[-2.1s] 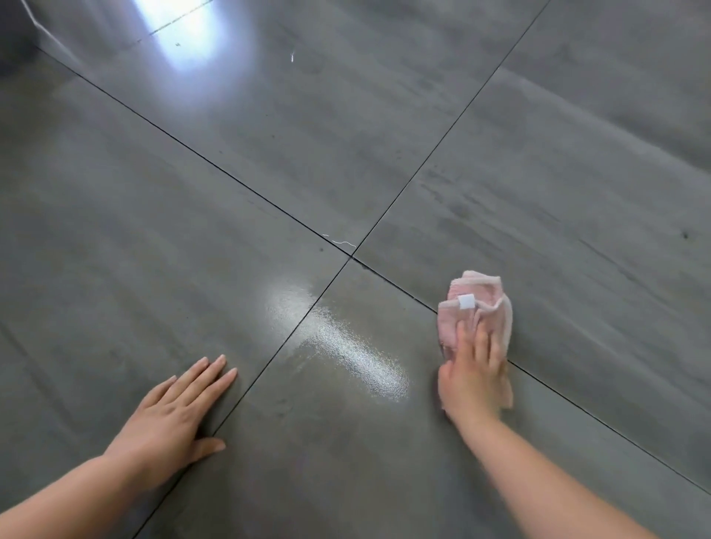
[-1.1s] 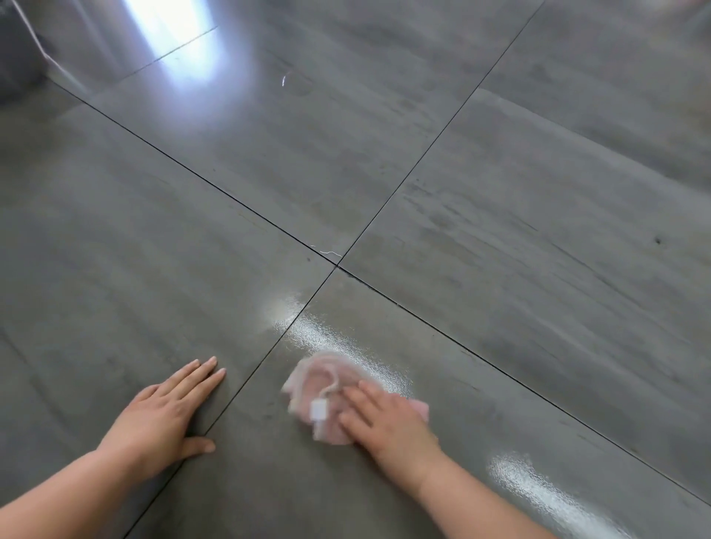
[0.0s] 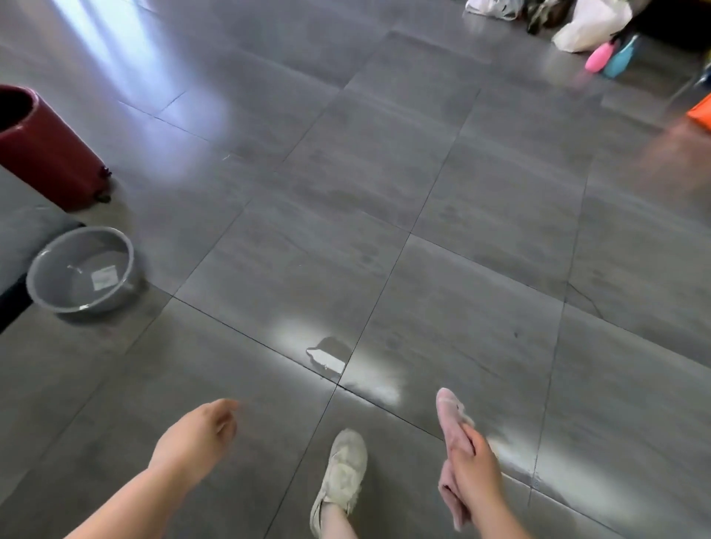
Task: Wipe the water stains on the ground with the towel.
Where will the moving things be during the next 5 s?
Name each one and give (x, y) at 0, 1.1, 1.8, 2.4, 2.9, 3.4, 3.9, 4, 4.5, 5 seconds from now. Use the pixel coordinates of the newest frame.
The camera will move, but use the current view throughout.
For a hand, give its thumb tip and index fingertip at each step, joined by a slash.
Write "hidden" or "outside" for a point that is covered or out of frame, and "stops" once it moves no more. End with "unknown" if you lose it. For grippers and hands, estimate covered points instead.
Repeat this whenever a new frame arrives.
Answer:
pink towel with white trim: (455, 450) (308, 336) (323, 353) (306, 371) (356, 346) (390, 322) (299, 340) (323, 319) (291, 310) (370, 315)
left hand: (230, 415)/(243, 398) (282, 347)/(275, 323) (279, 356)/(273, 340) (280, 351)/(274, 324) (278, 347)/(273, 323) (268, 344)/(263, 324) (266, 353)/(261, 330) (259, 347)/(250, 320) (265, 339)/(246, 313) (265, 340)/(247, 312)
right hand: (449, 402)/(439, 395) (314, 357)/(306, 348) (326, 377)/(317, 360) (313, 386)/(303, 375) (336, 374)/(339, 347) (375, 330)/(387, 316) (309, 364)/(303, 347) (330, 341)/(324, 321) (288, 336)/(294, 314) (355, 329)/(370, 321)

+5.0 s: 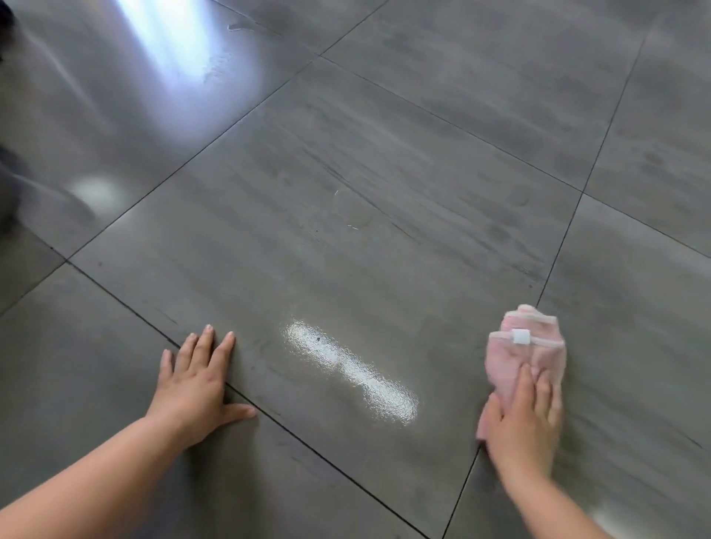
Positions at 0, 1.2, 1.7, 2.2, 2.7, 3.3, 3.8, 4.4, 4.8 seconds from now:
pink towel with white trim: (524, 363) (493, 366) (261, 366) (401, 353) (584, 405) (557, 427) (532, 385) hidden hidden
left hand: (263, 396)/(228, 318) (236, 428)/(200, 339) (215, 414)/(177, 331) (215, 416)/(179, 333) (296, 417)/(280, 335) (322, 422)/(316, 340) (320, 397)/(322, 330) unknown
right hand: (492, 396)/(514, 374) (487, 406)/(506, 345) (290, 414)/(284, 362) (374, 419)/(396, 366) (562, 426)/(591, 397) (543, 469)/(571, 415) (529, 419)/(537, 383) unknown

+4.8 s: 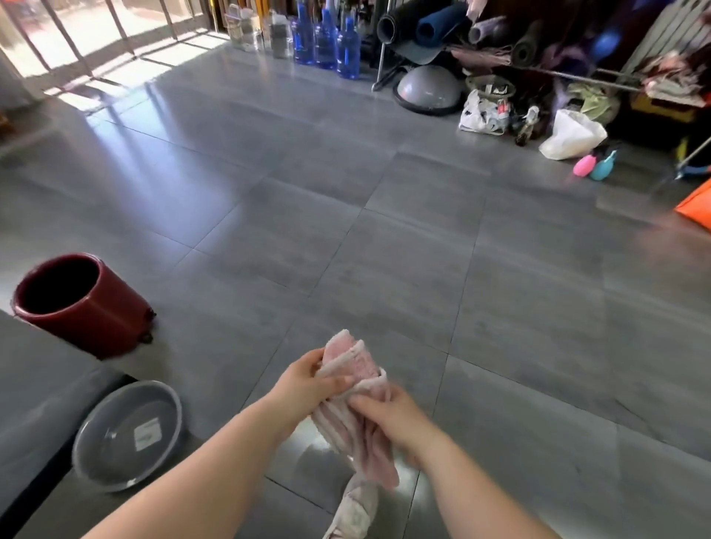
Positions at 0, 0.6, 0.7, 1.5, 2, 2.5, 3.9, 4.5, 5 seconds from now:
pink towel with white trim: (355, 403) (354, 372) (364, 383) (331, 379) (361, 357) (365, 356) (354, 375) (363, 380) (361, 363)
left hand: (356, 382)/(350, 358) (323, 362)/(323, 350) (313, 373)/(318, 363) (302, 389)/(293, 361) (300, 390)/(287, 361) (301, 390)/(294, 360) (303, 390)/(298, 358) (360, 379)/(368, 367) (355, 340)/(355, 338)
right hand: (344, 401)/(344, 397) (361, 362)/(358, 361) (366, 370)/(363, 370) (329, 397)/(328, 378) (351, 371)/(360, 357) (359, 371)/(366, 357) (358, 394)/(362, 375) (376, 392)/(374, 381) (386, 350)/(382, 345)

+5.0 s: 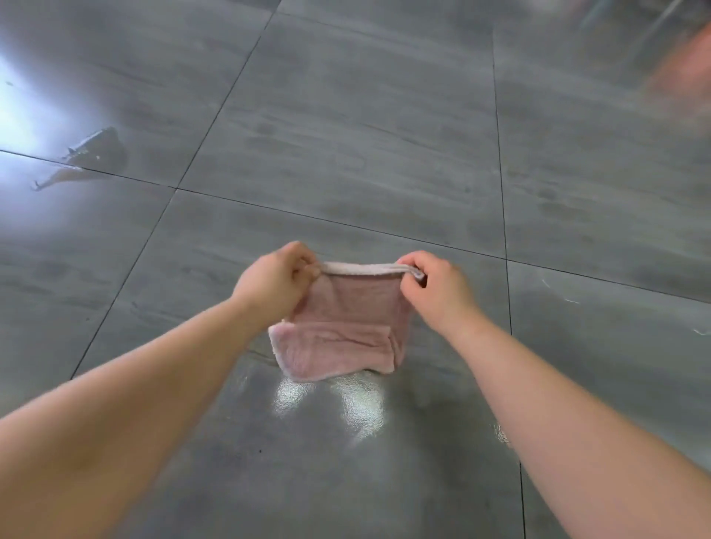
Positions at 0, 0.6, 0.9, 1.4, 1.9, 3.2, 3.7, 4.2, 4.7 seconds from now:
pink towel with white trim: (344, 322) (321, 412) (324, 431) (326, 422) (331, 398) (441, 373) (297, 396) (252, 435) (509, 366)
left hand: (313, 261)/(314, 258) (286, 466)/(286, 434) (282, 370)/(302, 361) outside/(286, 450) (275, 363)/(275, 331) (269, 334)/(272, 299) (227, 329)/(228, 303) (227, 328)/(229, 303) (322, 330)/(308, 295)
right hand: (408, 271)/(392, 263) (409, 406)/(391, 418) (378, 375)/(363, 376) (374, 528)/(343, 444) (360, 397)/(364, 348) (444, 376)/(444, 379) (310, 429)/(296, 387) (272, 463)/(248, 432) (494, 380)/(505, 368)

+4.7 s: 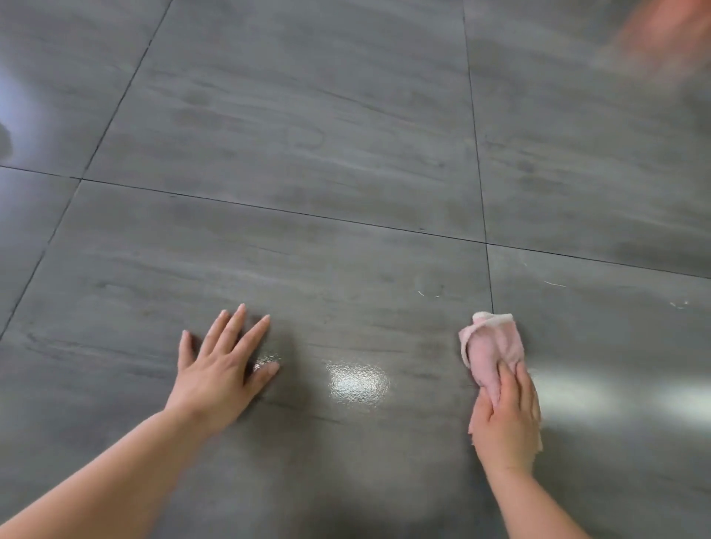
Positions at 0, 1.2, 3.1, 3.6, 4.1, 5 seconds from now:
pink towel with white trim: (497, 367) (335, 301) hidden hidden outside (695, 269)
left hand: (279, 357)/(263, 305) (308, 359)/(277, 304) unknown
right hand: (482, 386)/(491, 367) (346, 335)/(330, 321) unknown

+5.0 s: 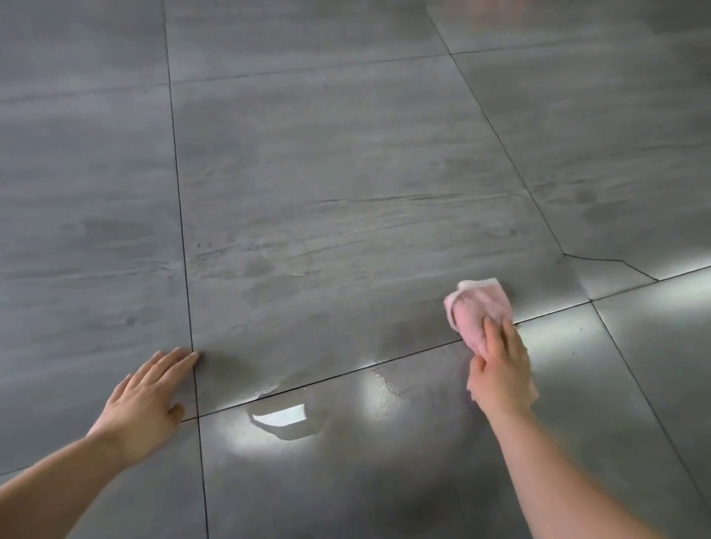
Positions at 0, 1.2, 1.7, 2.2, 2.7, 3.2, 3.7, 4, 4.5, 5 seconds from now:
pink towel with white trim: (485, 328) (265, 402) (291, 398) (369, 341) (415, 311) (363, 295) (242, 239) (377, 202) (335, 221) (311, 288)
left hand: (182, 392)/(193, 333) (179, 418)/(164, 349) (188, 409)/(164, 348) (171, 399)/(163, 342) (173, 404)/(157, 340) (198, 319)/(191, 316) (195, 321)/(181, 293) (196, 322)/(173, 283) (198, 325)/(187, 316) (209, 326)/(188, 309)
right hand: (481, 358)/(485, 325) (286, 434)/(250, 409) (279, 438)/(274, 396) (346, 374)/(355, 340) (406, 341)/(413, 314) (369, 315)/(366, 290) (235, 261)/(233, 249) (366, 214)/(380, 189) (334, 241)/(334, 223) (303, 324)/(304, 291)

